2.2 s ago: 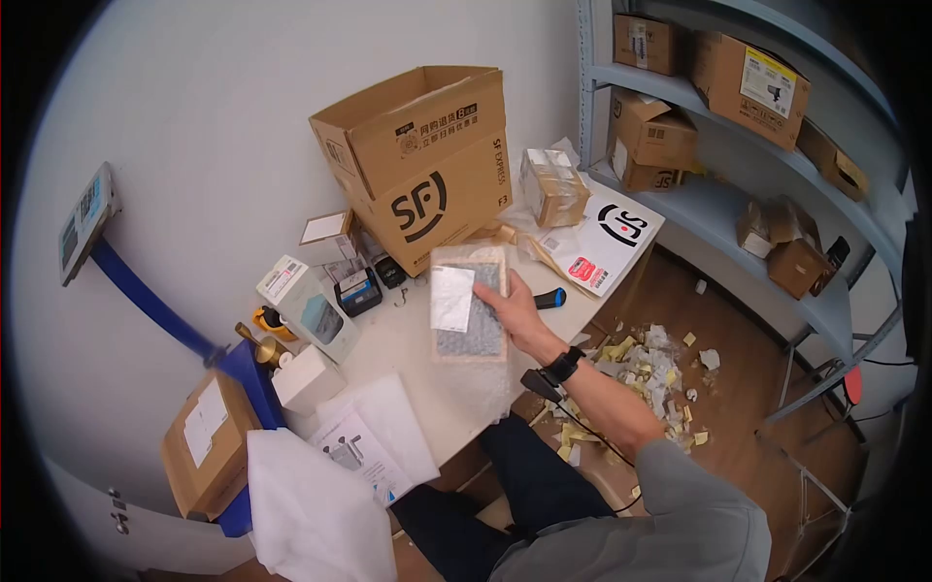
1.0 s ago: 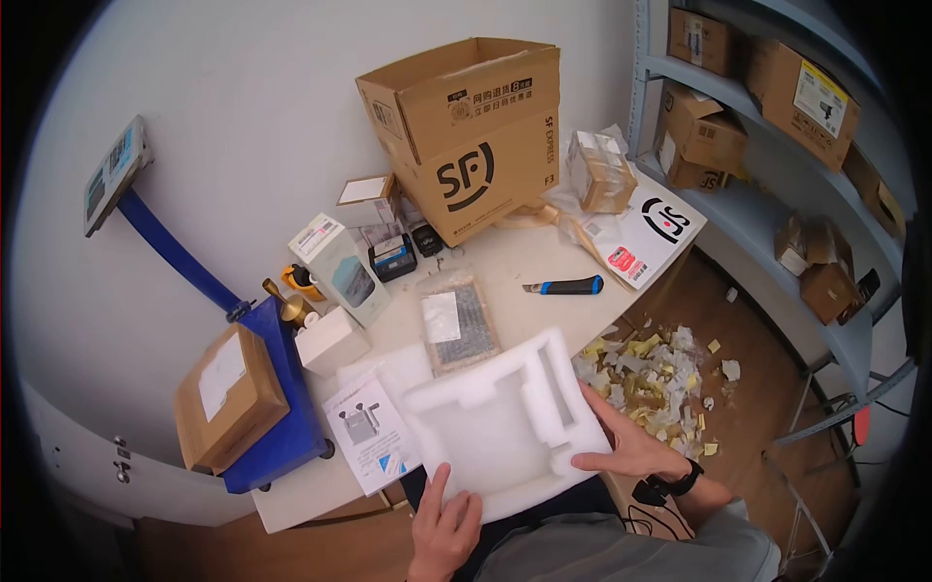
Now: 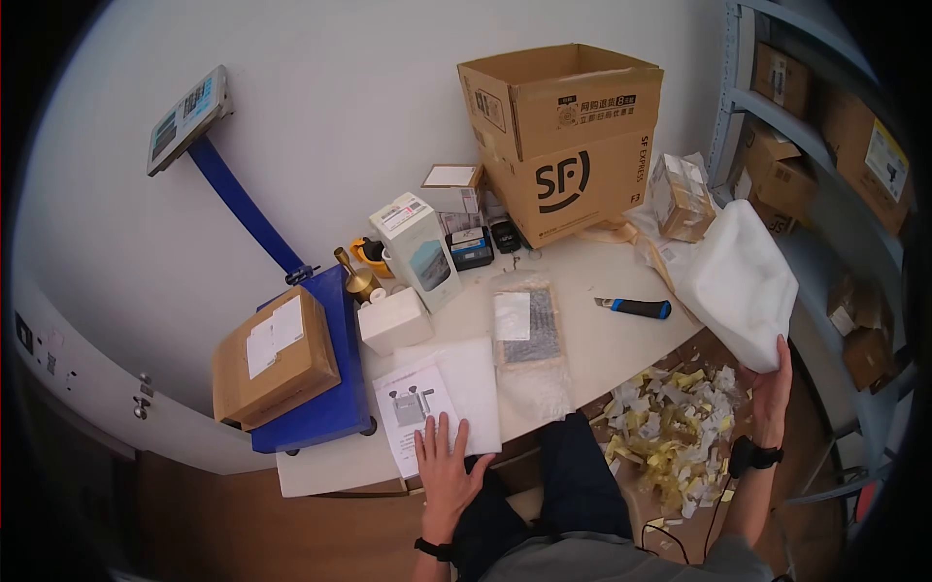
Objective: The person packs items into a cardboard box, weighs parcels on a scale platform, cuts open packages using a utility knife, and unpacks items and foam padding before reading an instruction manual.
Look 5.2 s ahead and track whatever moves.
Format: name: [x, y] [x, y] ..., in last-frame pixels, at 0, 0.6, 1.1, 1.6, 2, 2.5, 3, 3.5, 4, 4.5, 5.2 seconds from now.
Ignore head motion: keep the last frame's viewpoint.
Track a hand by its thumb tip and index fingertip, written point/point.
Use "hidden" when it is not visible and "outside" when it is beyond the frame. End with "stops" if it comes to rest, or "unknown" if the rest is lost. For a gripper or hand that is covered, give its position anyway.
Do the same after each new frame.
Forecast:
white molded foam tray: [740, 284] [710, 98] [661, 148] [658, 142] [661, 127] outside [564, 65] [567, 99] stops
large open SF cardboard box: [564, 143] [564, 143] [564, 143] [564, 143] [564, 143] [564, 143] [564, 143] [589, 157] [611, 131] [637, 85] [569, 132]
right hand: [781, 337]/[764, 327] [719, 129]/[739, 110] [655, 151]/[665, 133] [660, 155]/[667, 139] [652, 140]/[678, 137] [697, 11]/outside [568, 44]/[586, 38] [620, 54]/[643, 37] [701, 63]/[713, 67] [732, 83]/[727, 84] [652, 150]/[644, 143]

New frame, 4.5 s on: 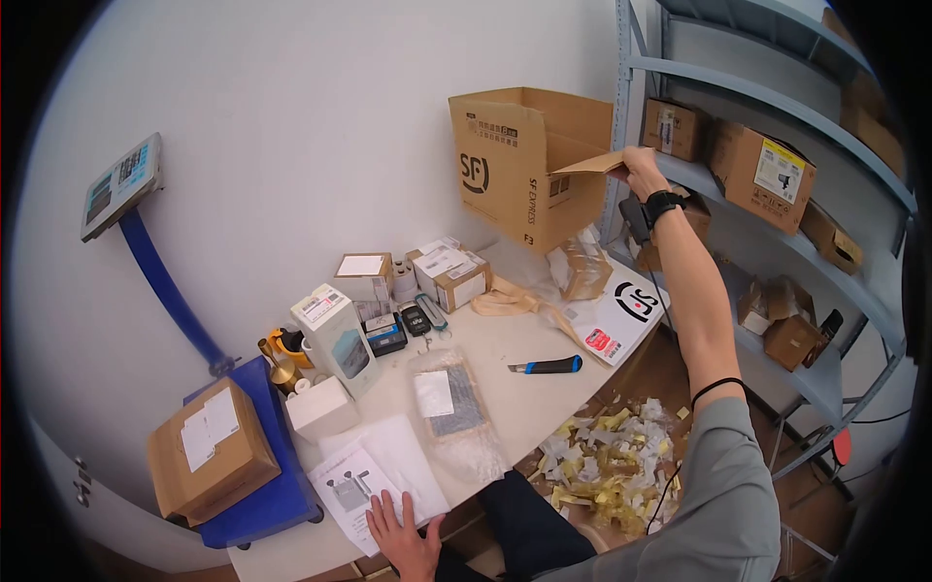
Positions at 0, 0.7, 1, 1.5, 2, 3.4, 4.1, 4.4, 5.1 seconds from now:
large open SF cardboard box: [532, 163] [470, 215] [474, 216] [471, 248] stops
flat white foam sheet: [408, 460] [408, 460] [408, 460] [408, 460] [408, 460] [441, 495] [441, 406] stops
instruction manual in clear plastic bag: [357, 493] [357, 493] [357, 493] [357, 493] [359, 495] [382, 544] [416, 553] [436, 563] [452, 566]
left hand: [430, 517]/[402, 493] [442, 519]/[406, 497] [440, 518]/[405, 497] [436, 521]/[405, 497] [397, 527]/[390, 503] [368, 575]/[375, 561] outside/[411, 577] outside outside/[397, 565]
right hand: [619, 149]/[615, 150] [546, 225]/[539, 219] [555, 220]/[537, 225] [551, 316]/[540, 319] outside [504, 510]/[502, 508] [508, 477]/[518, 450] [462, 549]/[458, 551] [484, 548]/[499, 554]

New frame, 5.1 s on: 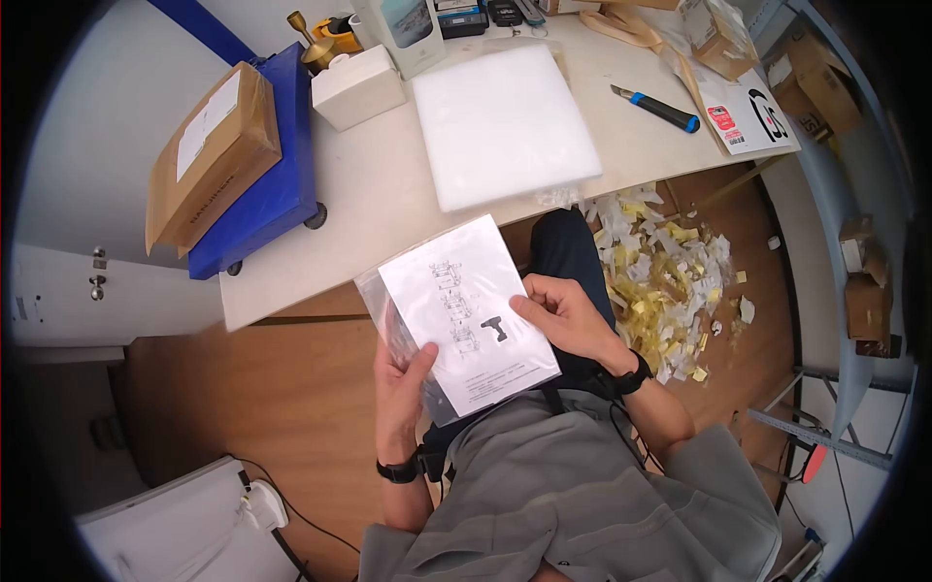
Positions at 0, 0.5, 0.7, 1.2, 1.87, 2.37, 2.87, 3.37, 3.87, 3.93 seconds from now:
instruction manual in clear plastic bag: [463, 317] [462, 295] [448, 263] [430, 153] stops
left hand: [430, 340]/[395, 299] [420, 312]/[417, 284] [401, 286]/[410, 269] [378, 164]/[392, 165] [378, 169]/[395, 176] [380, 167]/[396, 174] [380, 168]/[396, 174] [379, 169]/[395, 171] [379, 170]/[394, 179] [378, 169]/[394, 179]
right hand: [513, 301]/[527, 318] [518, 284]/[525, 300] [507, 256]/[516, 268] [479, 142]/[492, 152] stops

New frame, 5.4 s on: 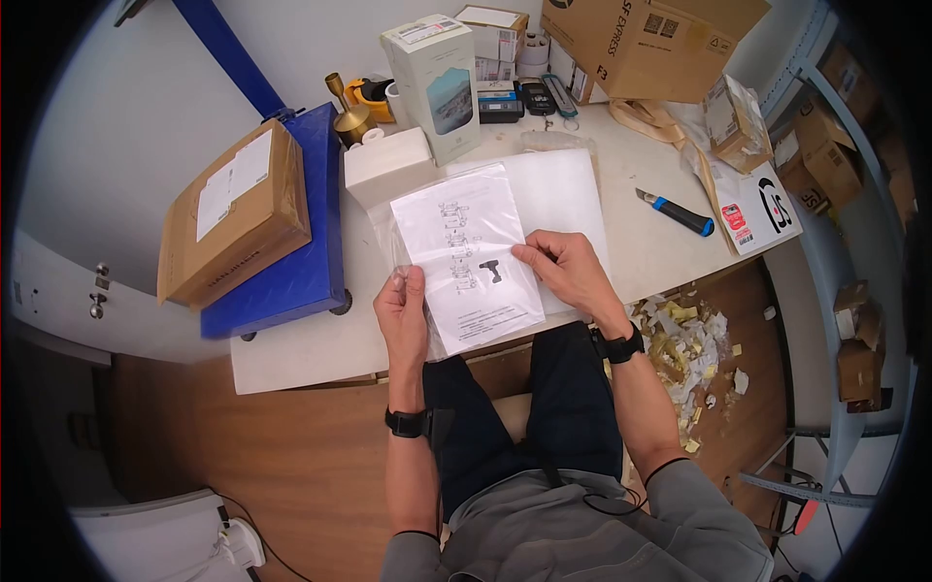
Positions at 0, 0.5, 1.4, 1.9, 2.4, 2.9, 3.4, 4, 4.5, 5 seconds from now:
instruction manual in clear plastic bag: [465, 259] [465, 258] [464, 259] [464, 259] [454, 296] [484, 266] [472, 274] [471, 282] stops
left hand: [413, 269]/[430, 270] [414, 267]/[429, 274] [412, 268]/[429, 273] [413, 268]/[429, 274] [502, 331]/[483, 303] [436, 301]/[437, 288] [430, 306]/[435, 300] [436, 301]/[438, 283] [431, 297]/[441, 288] [432, 296]/[442, 289]
right hand: [518, 250]/[529, 263] [518, 250]/[528, 262] [517, 251]/[529, 262] [518, 250]/[528, 262] [479, 362]/[496, 245] [507, 244]/[490, 244] [526, 226]/[501, 238] [524, 235]/[500, 239] [528, 234]/[501, 232] [527, 229]/[500, 228]

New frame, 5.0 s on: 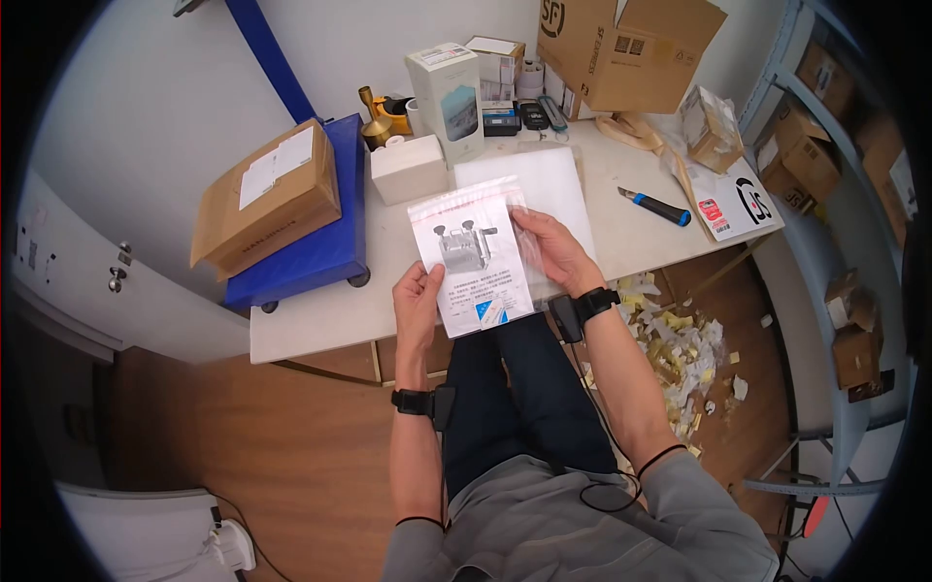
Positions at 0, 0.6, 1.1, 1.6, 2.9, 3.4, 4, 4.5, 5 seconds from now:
left hand: [439, 265]/[447, 263] [438, 266]/[446, 262] [441, 271]/[448, 275] [439, 272]/[444, 280] [441, 277]/[445, 283] [449, 284]/[444, 281] [454, 302]/[443, 269] [456, 303]/[442, 267] [463, 302]/[444, 266]
right hand: [518, 209]/[496, 210] [517, 211]/[496, 210] [508, 202]/[505, 179] [498, 195]/[501, 208] [498, 184]/[505, 209] stops

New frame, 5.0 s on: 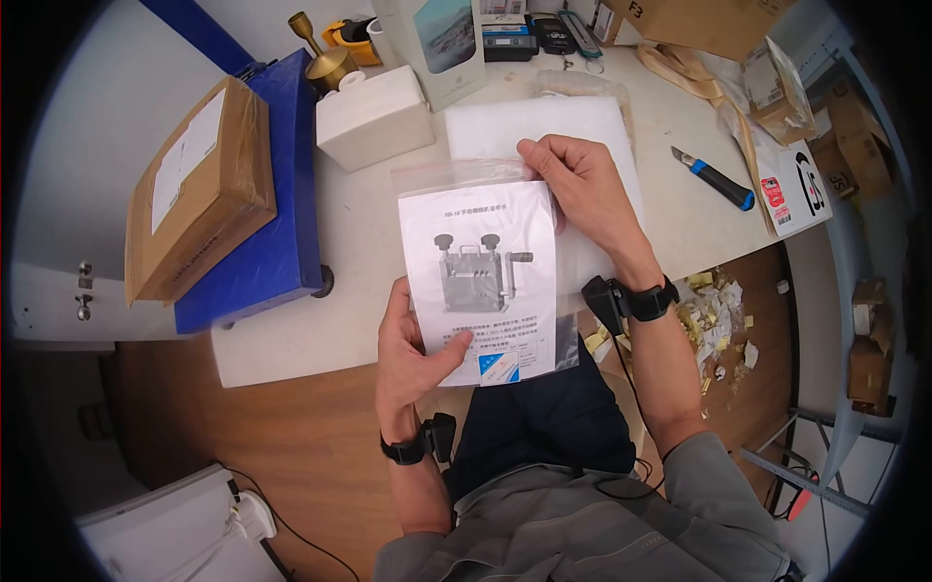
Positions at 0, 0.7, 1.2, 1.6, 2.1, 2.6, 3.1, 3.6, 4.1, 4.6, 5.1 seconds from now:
left hand: [468, 332]/[437, 275] [468, 331]/[435, 274] [465, 332]/[438, 274] [461, 333]/[436, 274] [463, 330]/[438, 275] [460, 322]/[438, 276] [457, 318]/[435, 276] [457, 316]/[435, 276] [444, 305]/[432, 271] [442, 306]/[432, 271] [427, 301]/[430, 272]
right hand: [523, 144]/[529, 184] [525, 145]/[531, 185] [525, 145]/[532, 185] [524, 144]/[531, 184] [525, 143]/[531, 184] [525, 143]/[531, 185] [526, 143]/[530, 184] [531, 137]/[531, 183] [513, 172]/[519, 171] [527, 157]/[521, 171] [529, 152]/[522, 169]

